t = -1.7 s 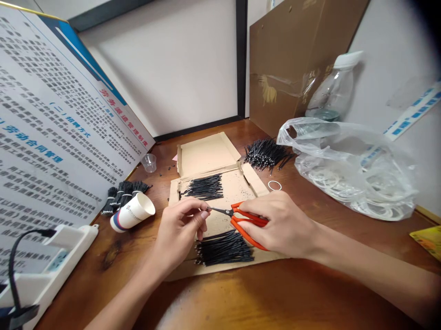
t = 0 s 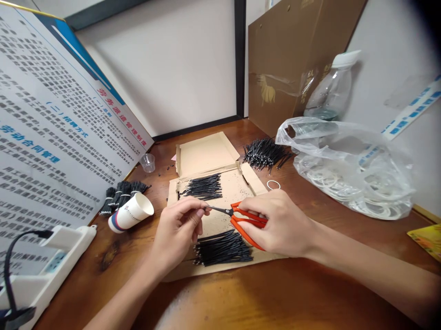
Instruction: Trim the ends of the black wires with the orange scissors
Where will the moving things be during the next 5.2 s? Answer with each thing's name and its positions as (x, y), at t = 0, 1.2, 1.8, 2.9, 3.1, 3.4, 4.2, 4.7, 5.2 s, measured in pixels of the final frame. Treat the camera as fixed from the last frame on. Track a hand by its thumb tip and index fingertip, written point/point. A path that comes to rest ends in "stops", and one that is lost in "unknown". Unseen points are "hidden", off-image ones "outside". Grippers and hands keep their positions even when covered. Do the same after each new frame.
short black wire: hidden hidden hidden hidden hidden (217, 236) (204, 208) stops
left hand: (205, 209)/(210, 215) (207, 209)/(210, 214) (203, 209)/(210, 209) (210, 221)/(214, 225) (219, 234)/(220, 237) (216, 231)/(217, 239) (206, 210)/(208, 211) (206, 211)/(207, 214) (207, 212)/(209, 216)
right hand: (240, 217)/(246, 224) (241, 219)/(247, 226) (240, 210)/(241, 215) (239, 209)/(238, 209) (240, 208)/(238, 209) (240, 210)/(238, 210) (241, 217)/(239, 217) (239, 218)/(241, 223) (240, 220)/(244, 226)

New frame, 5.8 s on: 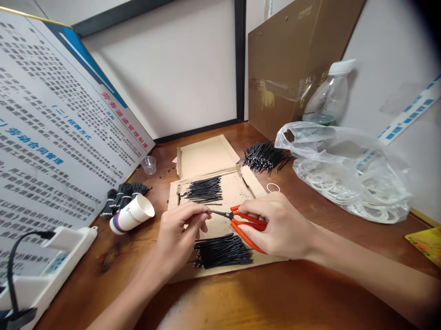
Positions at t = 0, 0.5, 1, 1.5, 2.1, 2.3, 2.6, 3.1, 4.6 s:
left hand: (207, 213)/(211, 219) (206, 212)/(211, 218) (207, 212)/(212, 220) (208, 213)/(211, 216) (207, 212)/(206, 213) (206, 211)/(206, 213) (206, 210)/(206, 212) (205, 211)/(205, 213) (205, 211)/(208, 215)
right hand: (240, 221)/(243, 225) (240, 220)/(242, 223) (238, 220)/(243, 227) (238, 221)/(247, 227) (238, 218)/(251, 227) (237, 219)/(246, 225) stops

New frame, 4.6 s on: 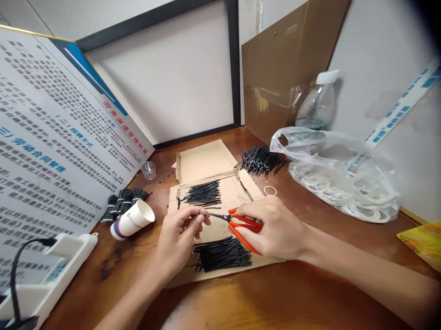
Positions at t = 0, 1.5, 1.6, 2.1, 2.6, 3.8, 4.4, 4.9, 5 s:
short black wire: hidden hidden hidden hidden (218, 233) (208, 217) stops
left hand: (205, 215)/(208, 219) (209, 227)/(213, 232) (209, 226)/(213, 231) (213, 228)/(219, 226) (211, 231)/(215, 238) (208, 217)/(214, 223) (208, 217)/(212, 224) (208, 217)/(210, 223) (207, 217)/(209, 221)
right hand: (237, 225)/(245, 232) (239, 216)/(243, 221) (238, 215)/(243, 221) (237, 214)/(245, 222) (237, 217)/(246, 224) (238, 223)/(237, 224) stops

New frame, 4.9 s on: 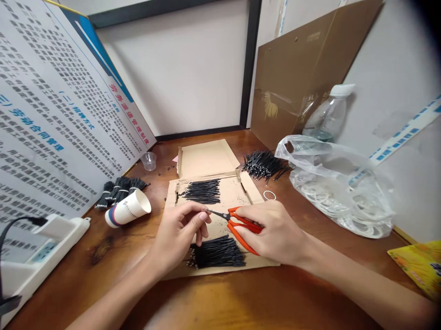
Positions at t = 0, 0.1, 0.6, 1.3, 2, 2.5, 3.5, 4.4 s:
short black wire: (205, 212) (205, 212) (205, 221) (205, 219) hidden hidden hidden hidden
short black wire: hidden hidden hidden hidden hidden (210, 222) (206, 211) (207, 228)
left hand: (207, 213)/(209, 219) (206, 213)/(208, 217) (203, 220)/(208, 222) (205, 221)/(213, 229) (214, 240)/(217, 245) (208, 223)/(210, 228) (207, 214)/(213, 219) (204, 223)/(208, 225)
right hand: (238, 223)/(238, 227) (238, 221)/(237, 225) (236, 220)/(236, 222) (237, 219)/(236, 222) (236, 219)/(235, 222) (238, 222)/(241, 226) (237, 221)/(238, 224) (236, 214)/(241, 221)

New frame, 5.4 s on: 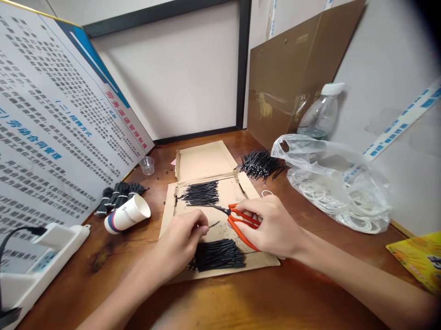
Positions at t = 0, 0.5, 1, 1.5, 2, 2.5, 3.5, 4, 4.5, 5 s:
short black wire: (210, 226) (204, 214) (207, 217) (207, 217) (207, 216) (206, 215) (207, 225) (203, 222) (208, 205) (203, 206)
left hand: (205, 227)/(207, 233) (205, 216)/(209, 224) (207, 218)/(204, 234) (206, 218)/(210, 228) (207, 218)/(210, 230) (207, 217)/(211, 228) (203, 223)/(208, 221) (203, 223)/(212, 227) (205, 224)/(218, 216) (214, 241)/(218, 241)
right hand: (237, 219)/(243, 226) (235, 223)/(239, 228) (233, 225)/(238, 231) (234, 226)/(239, 232) (234, 225)/(233, 226) (235, 225)/(235, 227) (236, 219)/(239, 224) (235, 216)/(243, 225) stops

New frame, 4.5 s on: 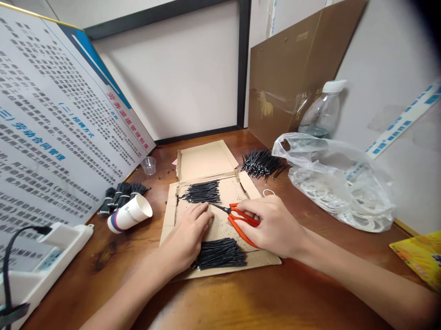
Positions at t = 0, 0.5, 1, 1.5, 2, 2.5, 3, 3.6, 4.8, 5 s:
short black wire: hidden hidden (210, 230) (207, 213) (204, 214) (204, 214) (203, 216) (207, 221) (199, 204) (199, 204)
left hand: (206, 223)/(219, 215) (215, 239)/(219, 240) (206, 229)/(210, 235) (206, 216)/(210, 218) (206, 216)/(207, 219) (204, 215)/(206, 219) (204, 217)/(206, 219) (205, 223)/(209, 226) (214, 231)/(219, 235) (216, 239)/(221, 242)

